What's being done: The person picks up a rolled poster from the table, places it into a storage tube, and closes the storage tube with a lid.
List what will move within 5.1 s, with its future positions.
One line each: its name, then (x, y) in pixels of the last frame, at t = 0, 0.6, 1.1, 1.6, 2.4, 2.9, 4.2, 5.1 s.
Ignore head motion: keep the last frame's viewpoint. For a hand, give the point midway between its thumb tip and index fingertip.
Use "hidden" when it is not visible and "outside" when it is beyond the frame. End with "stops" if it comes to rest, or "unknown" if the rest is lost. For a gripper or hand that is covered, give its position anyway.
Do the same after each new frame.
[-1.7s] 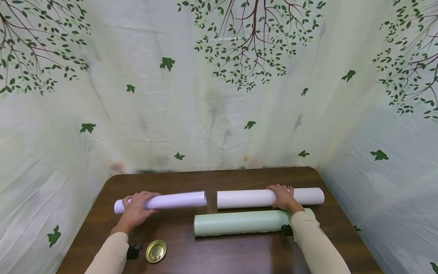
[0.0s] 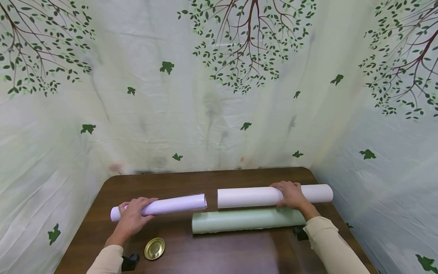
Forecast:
lavender rolled poster: (160, 206) (164, 213) (164, 213) (167, 214) (171, 213) (175, 213) (193, 212) (196, 214)
white storage tube: (275, 196) (275, 203) (275, 206) (275, 207) (274, 207) (273, 206) (272, 205) (270, 204)
left hand: (150, 208) (154, 214) (154, 214) (157, 214) (161, 213) (165, 213) (186, 214) (198, 213)
right hand: (267, 196) (267, 202) (268, 205) (268, 207) (267, 207) (266, 206) (264, 204) (262, 204)

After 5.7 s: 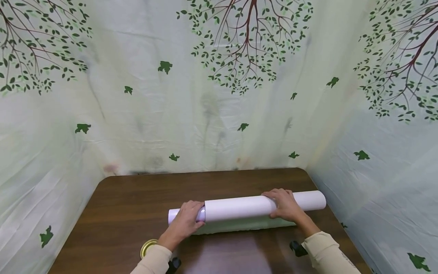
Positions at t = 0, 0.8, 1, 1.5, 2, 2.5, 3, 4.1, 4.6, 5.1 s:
lavender rolled poster: (194, 215) (192, 210) (191, 209) (190, 210) (191, 212) (193, 212) (194, 212) (202, 211) hidden hidden
left hand: (199, 213) (187, 205) (180, 204) (166, 205) (167, 210) (171, 211) (176, 210) (193, 209) (199, 209) (200, 210)

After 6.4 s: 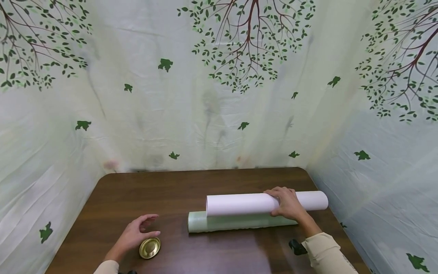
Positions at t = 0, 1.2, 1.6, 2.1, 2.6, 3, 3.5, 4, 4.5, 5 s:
gold metal lid: (150, 247) (148, 248) (150, 245) (159, 235) (172, 223) (182, 216) (192, 208) (198, 206) stops
left hand: (153, 223) (148, 249) (149, 247) (158, 234) (169, 220) (178, 215) (188, 207) (194, 205) stops

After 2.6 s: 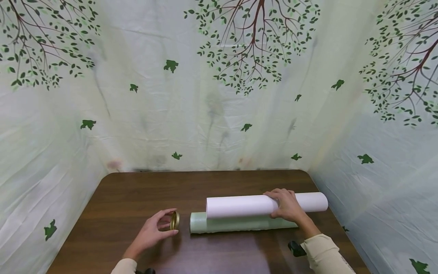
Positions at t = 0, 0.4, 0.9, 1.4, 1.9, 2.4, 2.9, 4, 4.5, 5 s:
white storage tube: (267, 205) (266, 205) (264, 205) (263, 204) (264, 204) (263, 205) (264, 204) (265, 203) (265, 200) (259, 195)
gold metal lid: (174, 222) (185, 216) (195, 208) (201, 206) (202, 206) (201, 206) (203, 204) (204, 205) hidden hidden
left hand: (171, 220) (181, 215) (191, 207) (197, 205) (198, 205) (197, 205) (198, 203) (200, 204) (201, 201) (204, 197)
right hand: (260, 205) (259, 204) (258, 204) (257, 204) (258, 204) (256, 204) (257, 203) (258, 202) (258, 200) (253, 193)

